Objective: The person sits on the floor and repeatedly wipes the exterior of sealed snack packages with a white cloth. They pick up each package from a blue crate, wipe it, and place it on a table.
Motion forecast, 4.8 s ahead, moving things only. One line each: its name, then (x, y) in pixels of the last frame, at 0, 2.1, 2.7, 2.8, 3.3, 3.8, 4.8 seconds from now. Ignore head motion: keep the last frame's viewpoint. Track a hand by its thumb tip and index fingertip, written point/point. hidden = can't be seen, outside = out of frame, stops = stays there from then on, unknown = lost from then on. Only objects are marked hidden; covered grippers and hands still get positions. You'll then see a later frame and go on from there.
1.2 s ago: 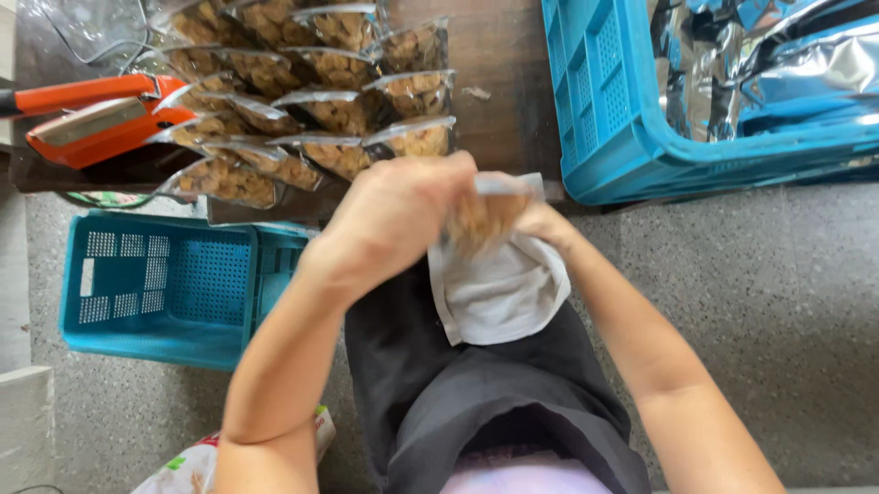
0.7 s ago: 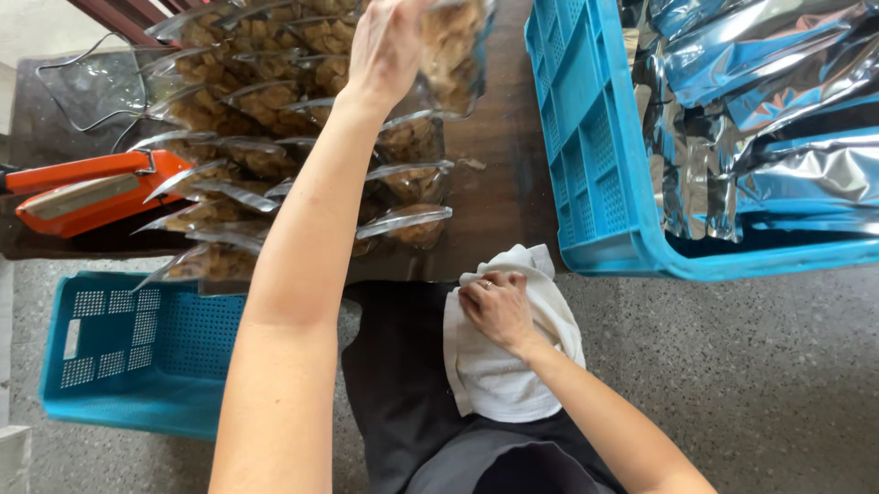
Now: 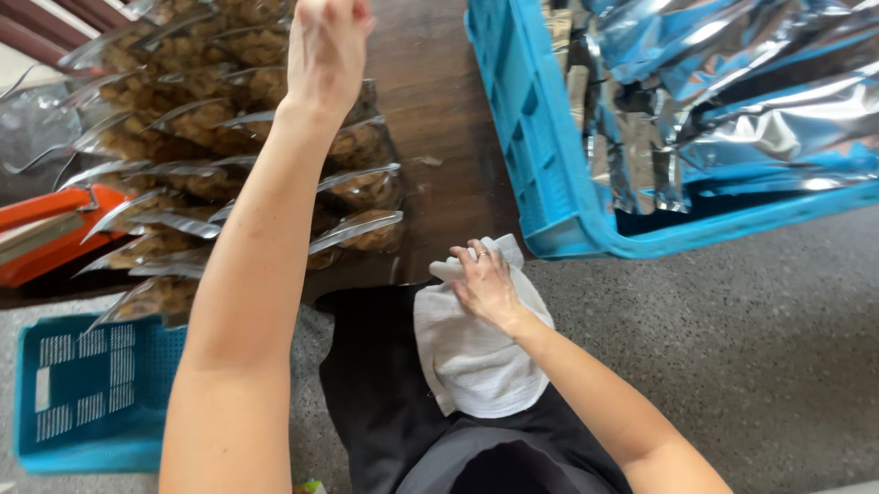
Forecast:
white cloth: (481, 336) (420, 356) (479, 365) (486, 357) (440, 340) (437, 350) (417, 356)
clear and silver snack pouch: hidden (387, 378) (421, 336) (404, 343) (379, 368) (378, 360) (379, 405)
left hand: (358, 25)/(359, 18) (373, 372)/(375, 368) (373, 366)/(380, 356) (354, 373)/(362, 357) (364, 374)/(371, 363) (362, 369)/(371, 360) (360, 409)/(364, 415)
right hand: (450, 284)/(453, 252) (393, 403)/(389, 351) (488, 284)/(493, 280) (537, 283)/(518, 283) (373, 348)/(377, 330) (427, 385)/(409, 372) (404, 415)/(384, 377)

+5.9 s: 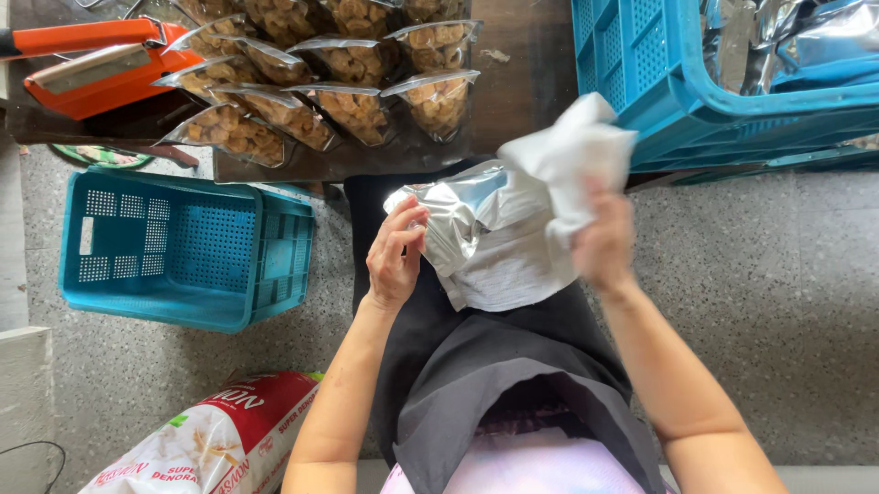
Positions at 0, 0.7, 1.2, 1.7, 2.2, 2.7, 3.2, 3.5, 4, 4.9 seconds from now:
white cloth: (547, 206) (538, 227) (518, 237) (551, 235) (537, 261) (539, 261) (546, 254) (562, 248) (539, 264) (569, 253)
clear and silver snack pouch: (456, 213) (464, 223) (461, 250) (450, 233) (476, 236) (479, 234) (480, 243) stops
left hand: (422, 226)/(418, 230) (431, 252)/(427, 259) (429, 274)/(426, 279) (501, 226)/(513, 214) (485, 194)/(483, 194) (484, 190)/(487, 184) (498, 191)/(496, 187) (488, 186)/(487, 183) (493, 185)/(492, 183) (529, 192)/(507, 182)
right hand: (585, 185)/(552, 179) (577, 182)/(550, 177) (505, 208)/(499, 206) (583, 190)/(562, 175) (522, 205)/(530, 207) (541, 245)/(545, 243) (505, 178)/(504, 176) (567, 186)/(560, 182) (531, 228)/(538, 225) (614, 207)/(608, 196)

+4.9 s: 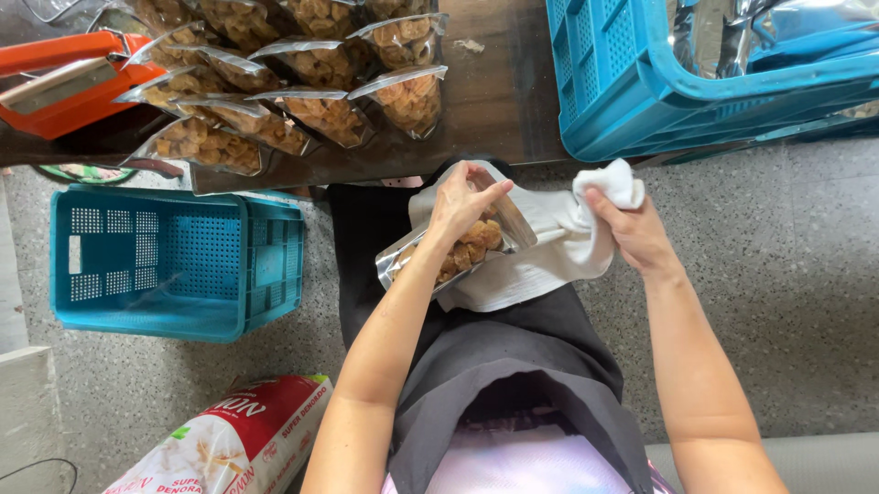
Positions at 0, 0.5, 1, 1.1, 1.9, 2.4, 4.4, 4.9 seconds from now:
white cloth: (549, 247) (524, 258) (520, 263) (522, 266) (528, 261) (533, 256) (522, 210) (522, 210)
clear and silver snack pouch: (464, 242) (464, 247) (461, 250) (461, 250) (460, 246) (460, 249) outside outside
left hand: (505, 187)/(483, 177) (499, 193)/(489, 173) (471, 183)/(473, 174) (471, 184)/(473, 179) (471, 181)/(472, 181) (477, 181)/(476, 180) outside outside
right hand: (591, 198)/(585, 185) (515, 224)/(519, 194) (488, 201)/(497, 176) (486, 197)/(497, 170) (517, 242)/(527, 233) (519, 209)/(519, 209) outside unknown

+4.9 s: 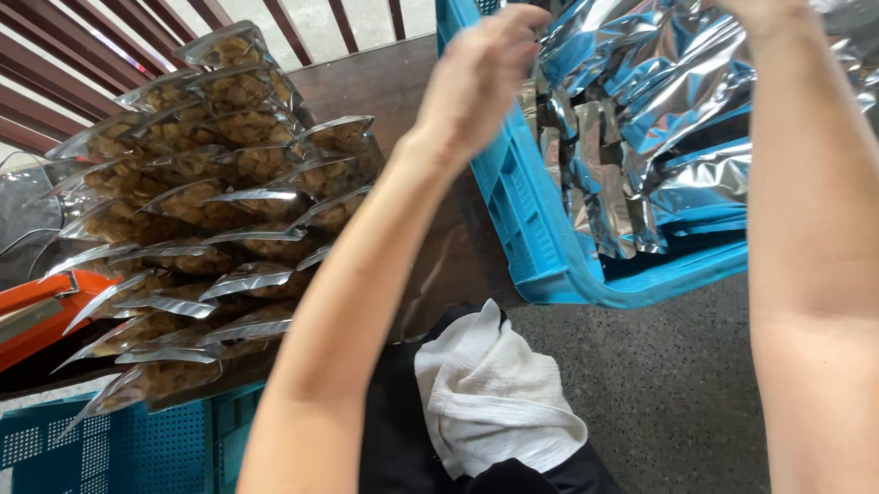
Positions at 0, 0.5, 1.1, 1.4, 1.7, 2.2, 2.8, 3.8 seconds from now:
white cloth: (492, 395) (492, 395) (492, 395) (474, 414) (485, 404) (493, 408) (509, 392) (467, 383)
clear and silver snack pouch: hidden (645, 12) (324, 291) (281, 478) (334, 467) (419, 405) (435, 404) (387, 423)
left hand: (523, 55)/(534, 27) (590, 66)/(560, 32) (256, 323)/(301, 249) outside/(229, 470) outside/(294, 463) (394, 428)/(396, 404) (383, 435)/(387, 417) (382, 414)/(395, 403)

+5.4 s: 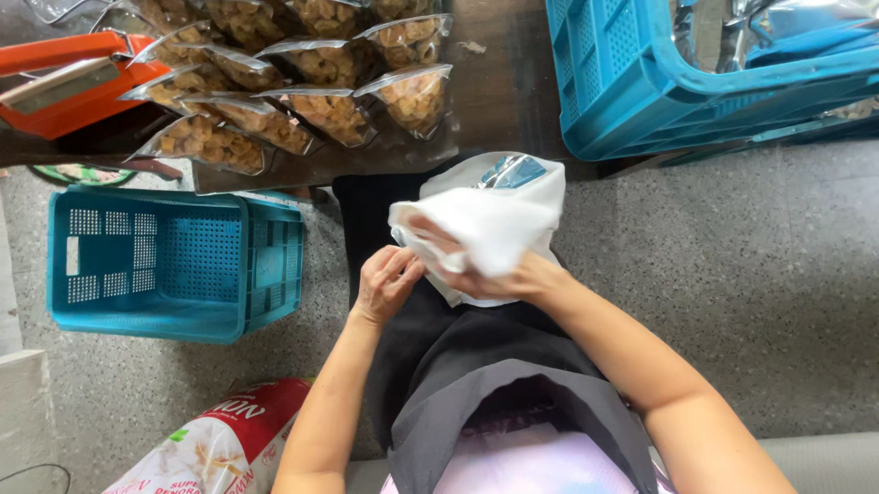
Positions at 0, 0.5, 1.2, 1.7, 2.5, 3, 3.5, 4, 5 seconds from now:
white cloth: (483, 226) (544, 241) (545, 222) (501, 221) (555, 217) (518, 260) (521, 264) (523, 252) (546, 248)
clear and silver snack pouch: (494, 185) (465, 222) (453, 217) (437, 223) (466, 257) (477, 242) (470, 232) (471, 236) (474, 238)
left hand: (423, 261)/(425, 257) (414, 241)/(419, 236) (416, 221)/(416, 217) (424, 229)/(424, 226) (481, 230)/(492, 217) (492, 183)/(493, 174) (482, 171)/(481, 166) (478, 174)/(478, 170) (510, 176)/(498, 179)
right hand: (453, 264)/(435, 219) (584, 177)/(561, 173) (617, 217)/(583, 198) (474, 261)/(463, 238) (614, 180)/(591, 172) (522, 206)/(520, 209) (532, 234)/(534, 238) (529, 223)/(524, 224) (585, 176)/(575, 180)

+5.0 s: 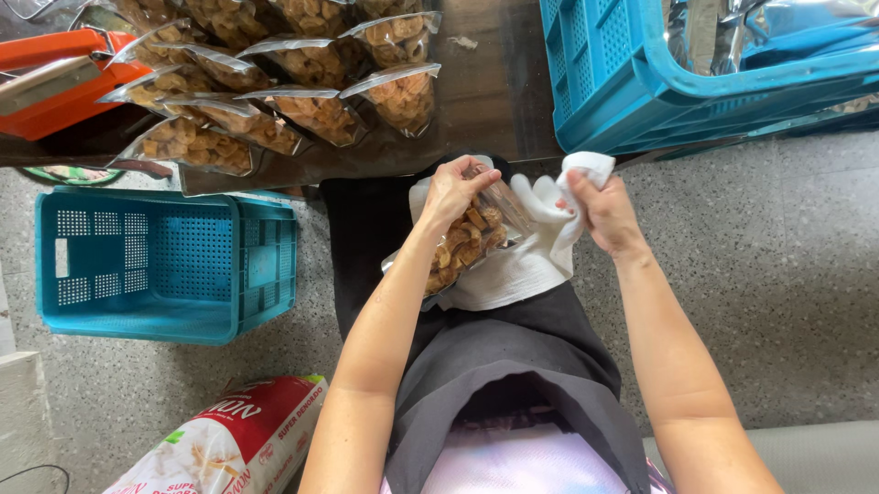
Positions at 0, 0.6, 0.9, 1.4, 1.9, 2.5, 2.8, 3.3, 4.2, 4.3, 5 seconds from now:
white cloth: (536, 247) (528, 250) (531, 249) (528, 254) (521, 261) (520, 261) (513, 264) (514, 268) (518, 263) stops
left hand: (498, 176)/(487, 178) (503, 177)/(486, 176) (500, 178)/(486, 176) (500, 174)/(488, 175) (495, 177)/(487, 175) (491, 178)/(488, 174) (491, 180)/(489, 173) (470, 177)/(471, 171) (482, 176)/(481, 178) (485, 177)/(484, 179) (466, 168)/(471, 168)
right hand: (573, 174)/(563, 177) (520, 200)/(526, 172) (520, 200)/(529, 170) (515, 203)/(526, 168) (504, 205)/(516, 170) (509, 200)/(509, 197) (499, 196)/(505, 170) (487, 188)/(501, 170) (525, 240)/(526, 233) (525, 238)/(525, 231) (526, 231)/(529, 216)

